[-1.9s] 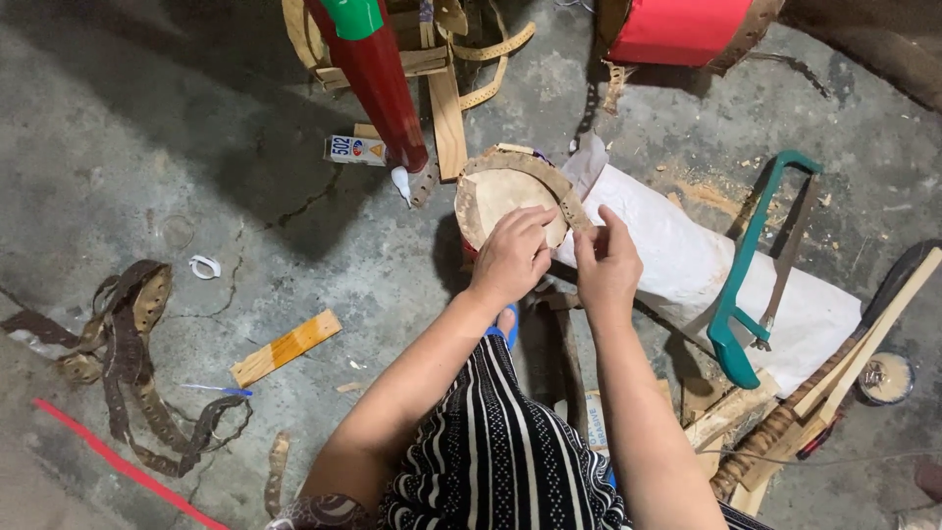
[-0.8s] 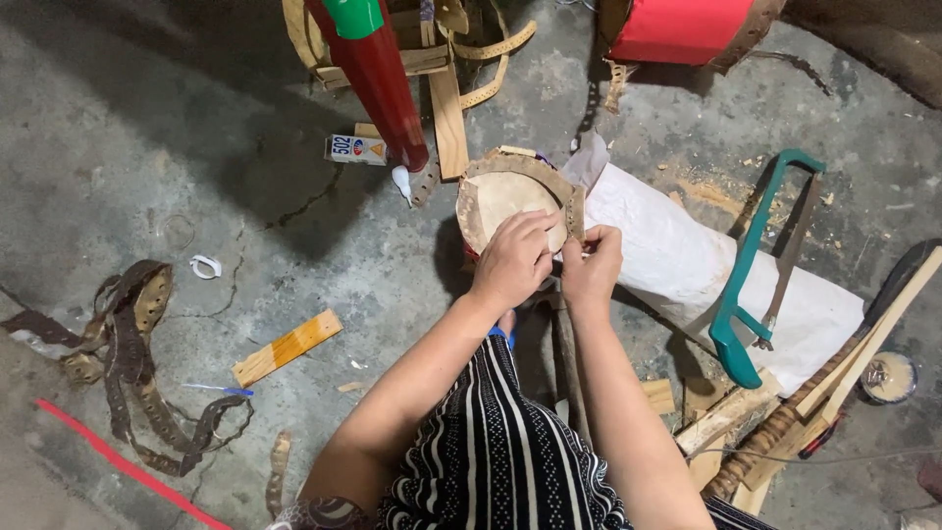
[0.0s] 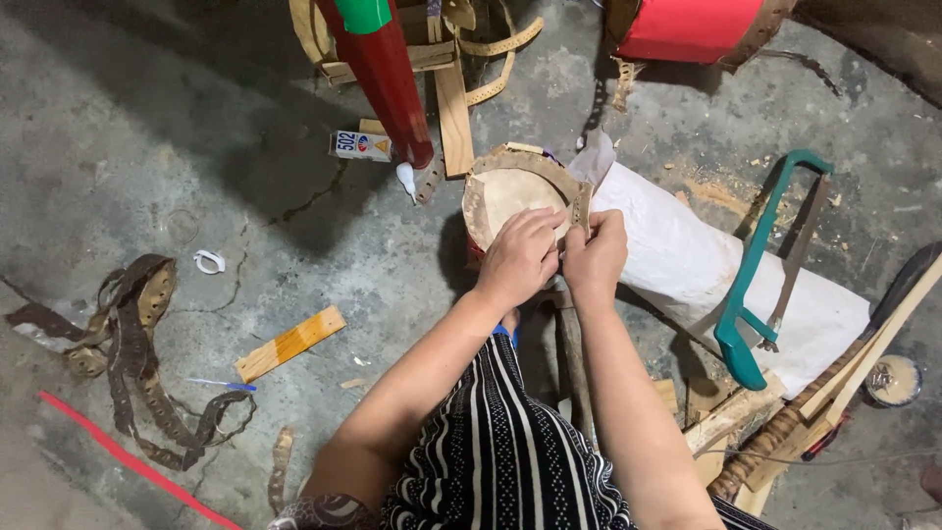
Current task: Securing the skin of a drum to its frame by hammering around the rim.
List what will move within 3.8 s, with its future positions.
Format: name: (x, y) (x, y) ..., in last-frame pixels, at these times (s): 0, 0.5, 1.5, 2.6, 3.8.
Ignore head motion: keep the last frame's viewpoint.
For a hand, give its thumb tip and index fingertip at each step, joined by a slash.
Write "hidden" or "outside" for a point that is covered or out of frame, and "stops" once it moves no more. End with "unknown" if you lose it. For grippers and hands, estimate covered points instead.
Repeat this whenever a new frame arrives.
left hand: (556, 247)/(545, 252) (555, 245)/(544, 252) (551, 245)/(538, 253) (568, 202)/(558, 203) (562, 186)/(557, 197)
right hand: (580, 228)/(591, 226) (589, 228)/(590, 224) (563, 250)/(585, 225) (578, 224)/(578, 193) (554, 367)/(588, 348)

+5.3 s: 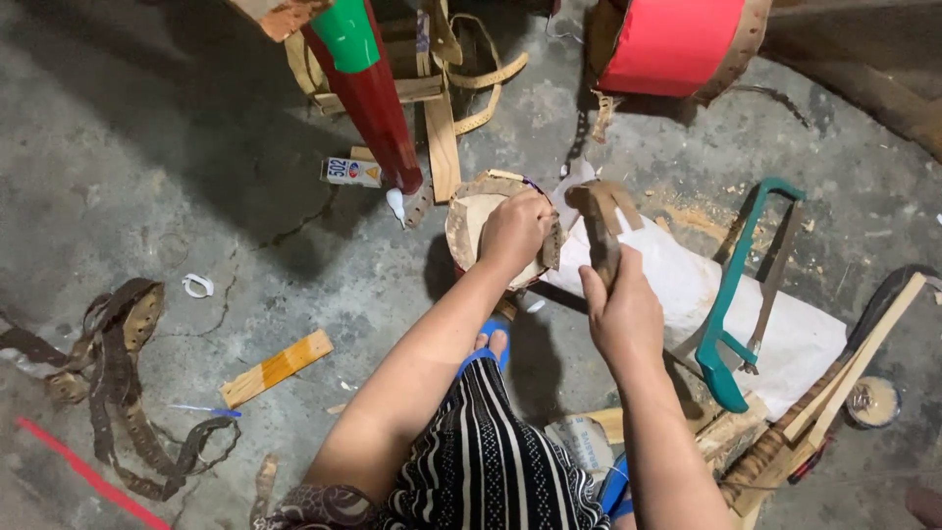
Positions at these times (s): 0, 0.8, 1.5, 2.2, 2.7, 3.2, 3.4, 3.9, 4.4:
small red drum with hide skin: (502, 230) (507, 230) (561, 266) (561, 266) (561, 266) (561, 266) (561, 266) (524, 295) (533, 341)
claw hammer with wooden handle: (606, 258) (566, 349) (584, 382) (583, 428) stops
left hand: (547, 220)/(544, 229) (534, 214)/(535, 216) (399, 316)/(407, 313) (592, 321)/(591, 320) (637, 273)/(635, 273) (580, 172)/(573, 164) (453, 163)/(451, 180) (468, 228)/(462, 244) (483, 309)/(478, 294)
right hand: (583, 270)/(610, 260) (562, 354)/(584, 334) (588, 363)/(608, 329) outside unknown

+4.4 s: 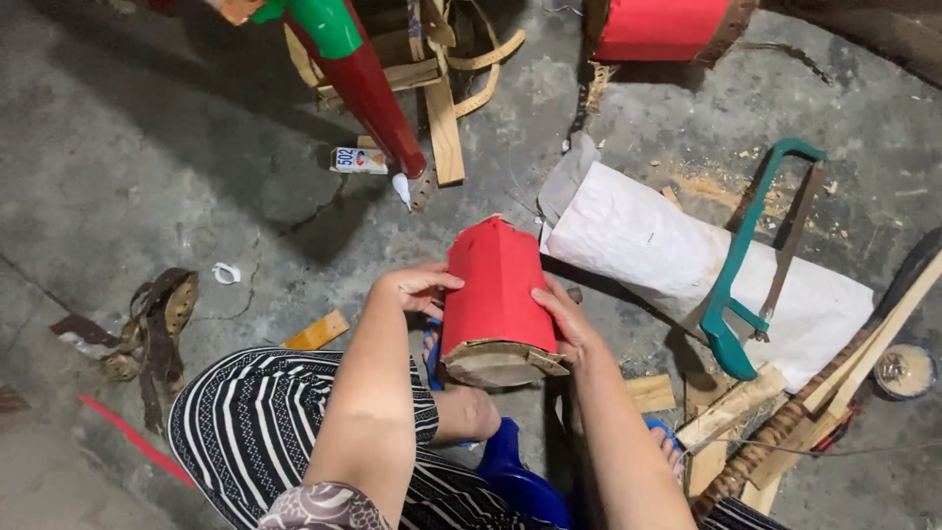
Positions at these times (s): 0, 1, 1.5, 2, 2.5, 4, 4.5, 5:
small red drum with hide skin: (497, 302) (476, 273) (469, 247) (457, 243) (448, 250) (466, 251) (452, 249) (448, 249)
left hand: (467, 281)/(467, 269) (443, 214)/(446, 208) (418, 205)/(441, 205) (437, 193)/(448, 189) (454, 203)/(458, 195) (482, 218)/(475, 197) (502, 237)/(493, 235) (466, 200)/(465, 178)
right hand: (528, 282)/(540, 272) (495, 293)/(534, 230) (492, 297)/(525, 229) (497, 303)/(524, 240) (489, 303)/(512, 242) (548, 201)/(571, 176) (517, 227)/(525, 206) (507, 236)/(517, 207)

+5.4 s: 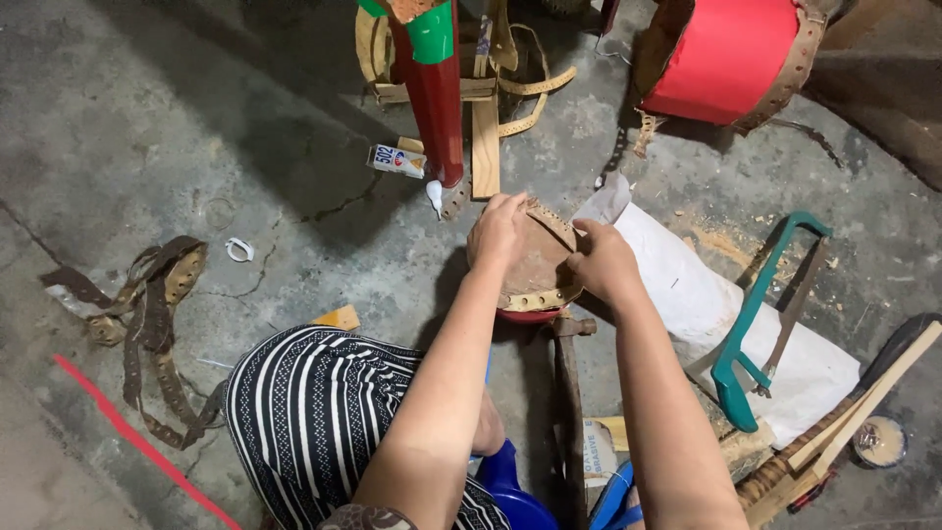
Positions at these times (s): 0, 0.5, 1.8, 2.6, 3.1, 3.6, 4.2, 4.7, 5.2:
claw hammer with wooden handle: (568, 387) (568, 387) (568, 387) (568, 387) (568, 387) (576, 372) (599, 395) (701, 360) (687, 364)
left hand: (526, 205)/(529, 197) (531, 203)/(524, 196) (535, 209)/(523, 210) (542, 206)/(530, 184) (566, 240)/(574, 239) (567, 238)/(574, 231) (565, 228)/(567, 223) (586, 259)/(588, 254) (585, 247)/(590, 249)
right hand: (571, 260)/(576, 226) (623, 235)/(627, 223) (565, 284)/(598, 261) (566, 284)/(585, 268) (573, 280)/(589, 265) (566, 373)/(580, 360) (579, 383)/(588, 374) (684, 340)/(722, 333) (678, 347)/(720, 352)

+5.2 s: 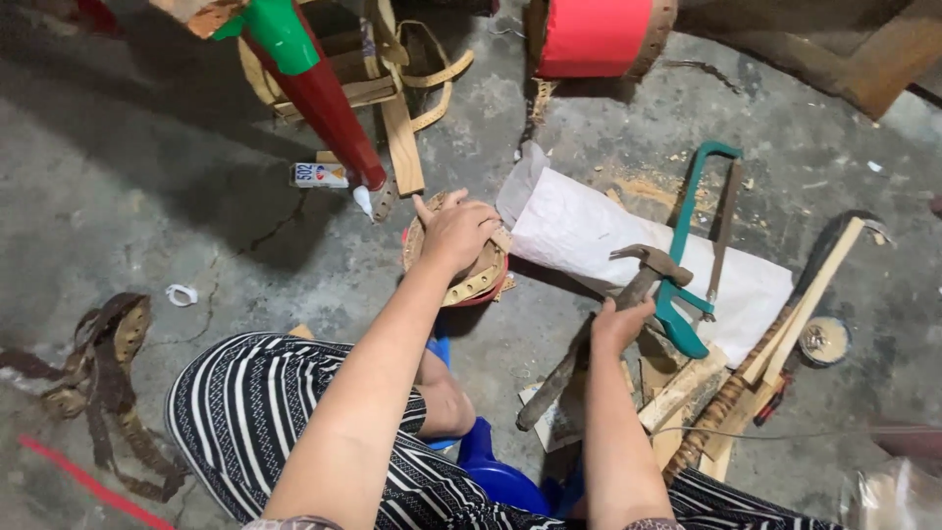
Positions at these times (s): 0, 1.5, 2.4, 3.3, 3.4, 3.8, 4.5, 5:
small red drum with hide skin: (456, 252) (476, 265) (481, 261) (482, 268) (486, 273) (485, 274) (479, 274) (467, 274)
left hand: (493, 222)/(500, 224) (488, 241)/(466, 210) (454, 252)/(451, 228) (463, 313)/(421, 267) (467, 313)/(424, 257) (504, 257)/(512, 234) (510, 252)/(512, 232) (505, 243)/(504, 235)
right hand: (611, 300)/(649, 296) (530, 290)/(531, 288) (554, 255)/(545, 253) (534, 256)/(536, 264) (535, 257)/(539, 261) (532, 261)/(537, 253) (526, 263)/(529, 257) (513, 265)/(516, 258)

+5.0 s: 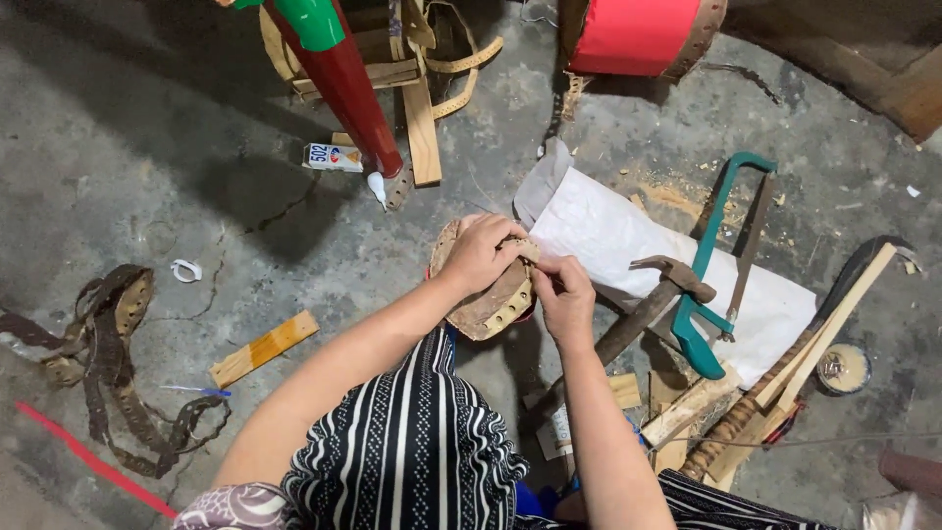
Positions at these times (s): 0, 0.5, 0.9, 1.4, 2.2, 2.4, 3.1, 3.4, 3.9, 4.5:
right hand: (532, 270)/(535, 263) (566, 261)/(560, 242) (548, 246)/(544, 240) (531, 244)/(534, 244) (529, 246)/(528, 248) (528, 247)/(525, 250) (534, 248)/(534, 246) (530, 245)/(531, 244) (532, 246)/(532, 250) (529, 258)/(528, 256)

